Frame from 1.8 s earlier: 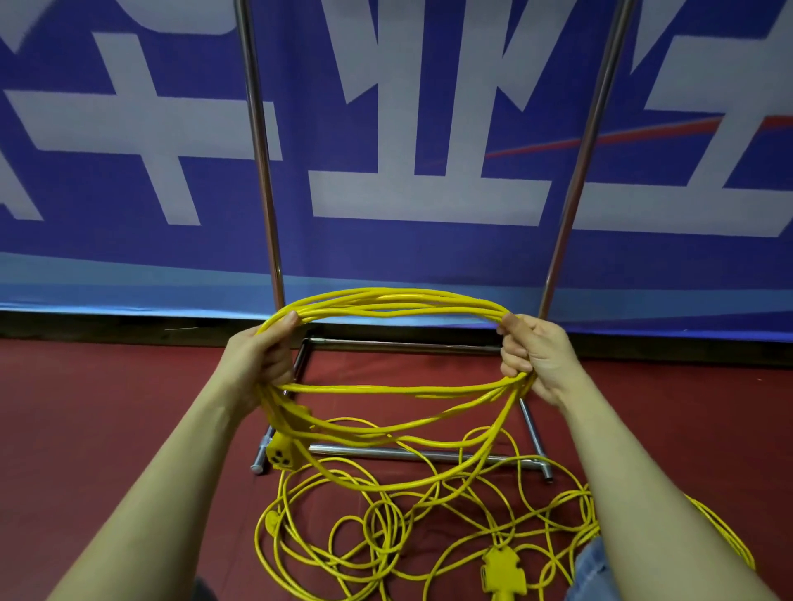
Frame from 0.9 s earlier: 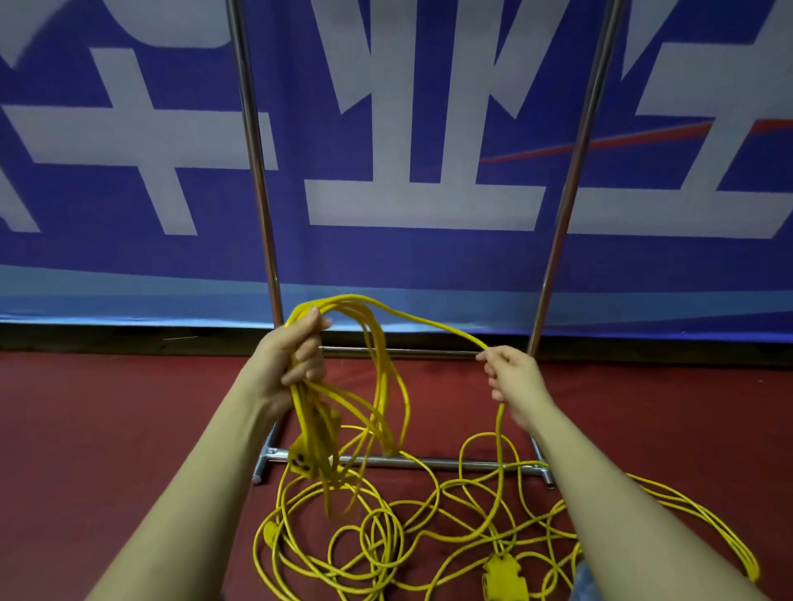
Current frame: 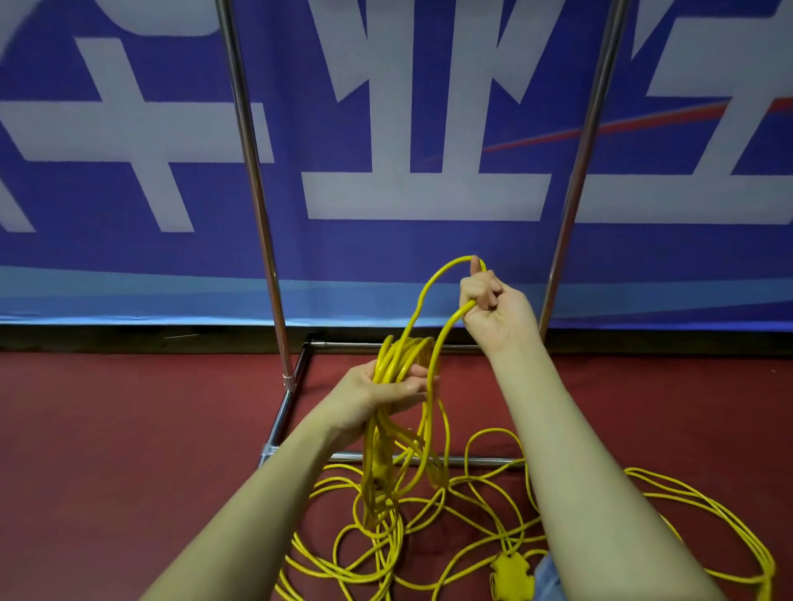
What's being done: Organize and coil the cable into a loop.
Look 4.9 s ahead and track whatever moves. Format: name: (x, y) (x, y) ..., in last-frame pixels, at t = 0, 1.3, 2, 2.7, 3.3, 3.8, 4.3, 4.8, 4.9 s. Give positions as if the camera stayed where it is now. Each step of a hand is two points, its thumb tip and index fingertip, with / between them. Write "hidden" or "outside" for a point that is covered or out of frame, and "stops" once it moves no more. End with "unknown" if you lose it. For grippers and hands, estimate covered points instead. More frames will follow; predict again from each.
yellow extension cable: (382, 427) (348, 407) (384, 423) (394, 424) (380, 418) (356, 400) stops
left hand: (428, 392)/(424, 374) (367, 330)/(372, 331) (418, 369)/(425, 370) (435, 372)/(432, 365) (418, 353)/(417, 351) (343, 307)/(355, 312) (338, 304)/(349, 307) (344, 314)/(350, 312) (353, 317)/(356, 314)
right hand: (478, 270)/(474, 256) (472, 308)/(478, 315) (494, 284)/(482, 290) (462, 287)/(455, 293) (426, 325)/(429, 331) (481, 357)/(476, 368) (491, 357)/(490, 370) (465, 328)/(466, 353) (463, 333)/(460, 357)

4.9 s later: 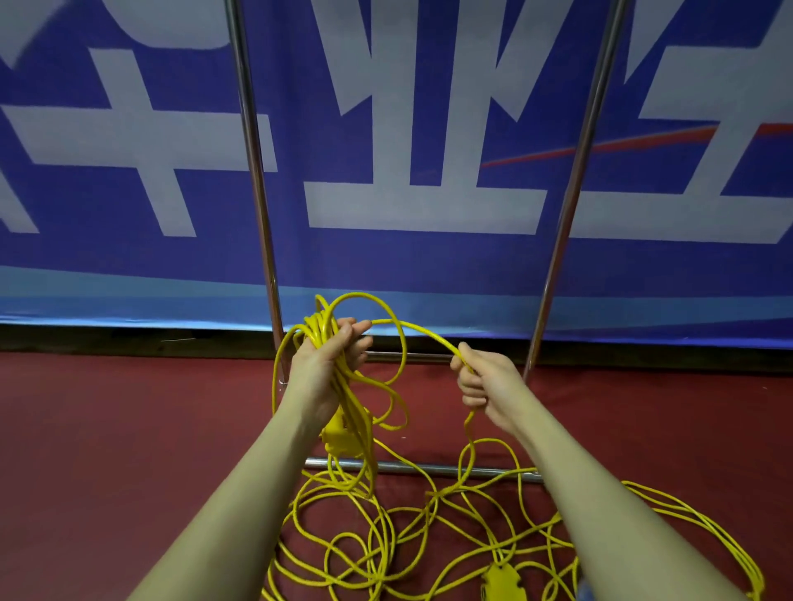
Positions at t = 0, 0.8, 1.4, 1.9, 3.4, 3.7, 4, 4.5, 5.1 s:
yellow extension cable: (351, 403) (359, 408) (358, 413) (390, 437) (374, 431) (386, 418) (376, 403) (350, 408) (369, 432)
left hand: (351, 324)/(354, 321) (365, 314)/(380, 330) (386, 348)/(388, 348) (423, 394)/(426, 385) (402, 385)/(407, 375) (409, 361)/(403, 350) (380, 329)/(377, 321) (351, 328)/(356, 320) (401, 372)/(409, 374)
right hand: (459, 342)/(455, 365) (412, 362)/(412, 362) (458, 320)/(446, 326) (466, 294)/(454, 294) (460, 302)/(450, 294) (443, 325)/(432, 333) (391, 379)/(397, 379) (438, 362)/(439, 366) (471, 309)/(466, 311)

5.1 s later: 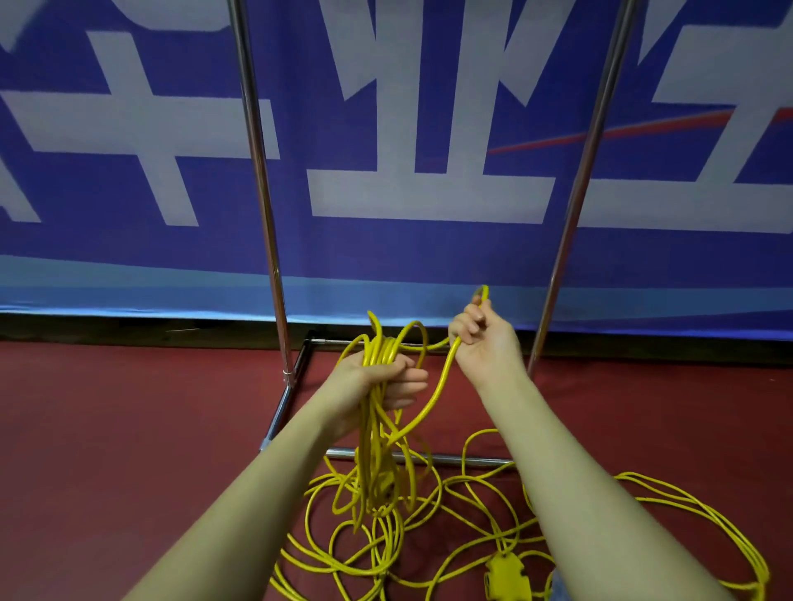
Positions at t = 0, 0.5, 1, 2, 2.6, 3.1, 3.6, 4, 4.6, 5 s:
yellow extension cable: (374, 421) (404, 424) (378, 420) (323, 409) (355, 416) (390, 418) (377, 416) (384, 418) (347, 412) (346, 408)
left hand: (406, 362)/(414, 363) (446, 380)/(450, 374) (422, 372)/(418, 361) (334, 325)/(342, 345) (385, 354)/(389, 355) (419, 368)/(412, 355) (413, 362)/(402, 350) (421, 365)/(410, 353) (353, 328)/(362, 333) (350, 324)/(368, 327)
right hand: (478, 298)/(473, 300) (499, 303)/(495, 303) (445, 329)/(449, 317) (492, 314)/(483, 323) (408, 341)/(444, 351) (427, 319)/(471, 312) (432, 330)/(452, 355) (443, 325)/(435, 332) (456, 342)/(469, 339) (502, 300)/(491, 328)

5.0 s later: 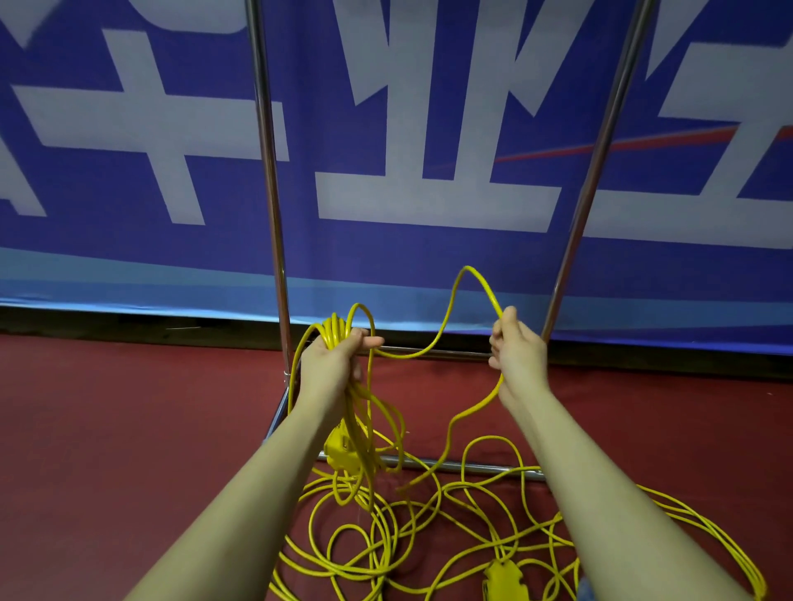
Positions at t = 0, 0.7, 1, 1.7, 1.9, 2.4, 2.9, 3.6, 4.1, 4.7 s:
yellow extension cable: (353, 411) (349, 410) (367, 423) (368, 414) (362, 417) (373, 423) (376, 413) (395, 420) (369, 396) (377, 430)
left hand: (359, 327)/(378, 331) (361, 332)/(369, 337) (398, 361)/(396, 365) (388, 328)/(374, 345) (403, 351)/(394, 365) (415, 349)/(403, 363) (408, 339)/(389, 357) (428, 372)/(423, 356) (377, 312)/(371, 310) (414, 370)/(418, 375)
right hand: (510, 308)/(499, 335) (435, 408)/(435, 408) (417, 374)/(416, 376) (455, 354)/(462, 357) (453, 322)/(458, 333) (434, 334)/(436, 332) (462, 316)/(450, 317) (451, 290)/(443, 292) (411, 378)/(415, 380) (473, 315)/(463, 317)

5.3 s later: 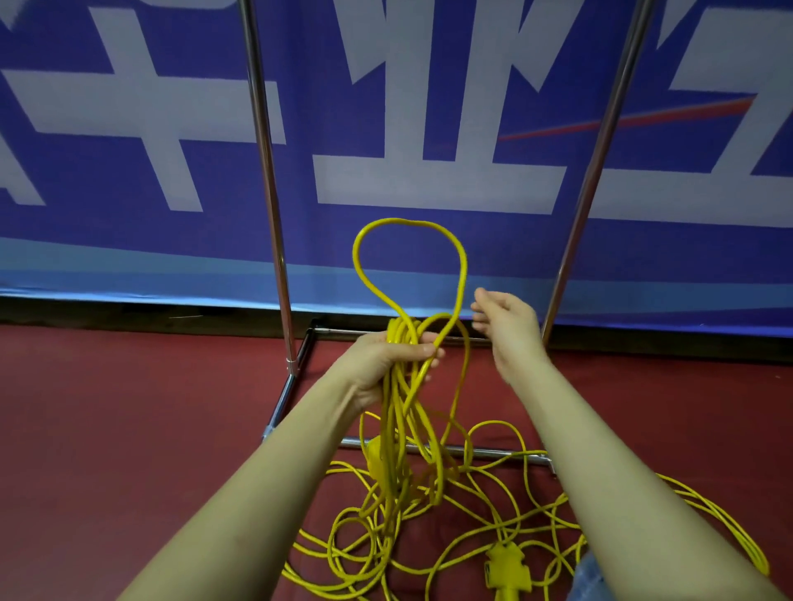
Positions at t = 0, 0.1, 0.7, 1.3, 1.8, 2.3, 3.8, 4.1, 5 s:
yellow extension cable: (399, 403) (399, 400) (364, 388) (402, 399) (391, 387) (375, 386) (378, 386) (369, 389) (355, 377)
left hand: (435, 353)/(440, 343) (427, 340)/(428, 330) (361, 308)/(372, 308) (431, 367)/(419, 346) (411, 326)/(399, 322) (389, 322)/(385, 320) (387, 299)/(385, 311) (393, 302)/(407, 335) (363, 289)/(379, 298)
right hand: (477, 291)/(475, 297) (463, 303)/(464, 313) (416, 318)/(411, 324) (490, 284)/(478, 279) (401, 358)/(414, 353) (444, 318)/(437, 323) (460, 336)/(466, 335) (442, 311)/(443, 328) (464, 306)/(467, 315)

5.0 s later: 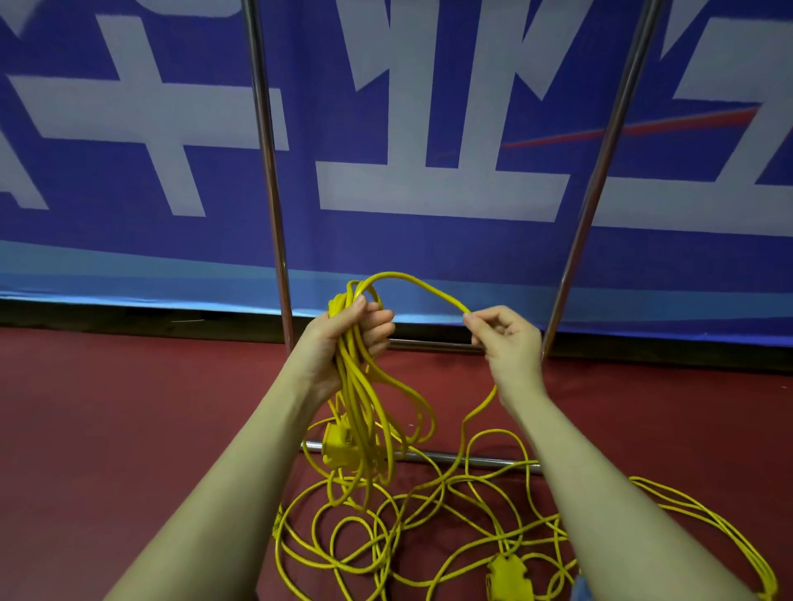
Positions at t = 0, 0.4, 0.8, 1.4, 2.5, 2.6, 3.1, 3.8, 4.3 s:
yellow extension cable: (356, 387) (358, 393) (378, 407) (368, 399) (392, 391) (386, 384) (366, 399) (418, 423) (400, 396)
left hand: (365, 298)/(381, 307) (382, 316)/(393, 330) (404, 328)/(401, 344) (399, 336)/(400, 336) (407, 323)/(407, 313) (399, 312)/(398, 304) (384, 323)/(390, 329) (461, 395)/(457, 372) (418, 328)/(407, 327)
right hand: (467, 315)/(469, 324) (462, 310)/(459, 303) (446, 320)/(445, 313) (452, 312)/(449, 317) (435, 352)/(433, 350) (417, 366)/(413, 360) (448, 304)/(439, 305) (494, 273)/(482, 266) (450, 337)/(444, 344)

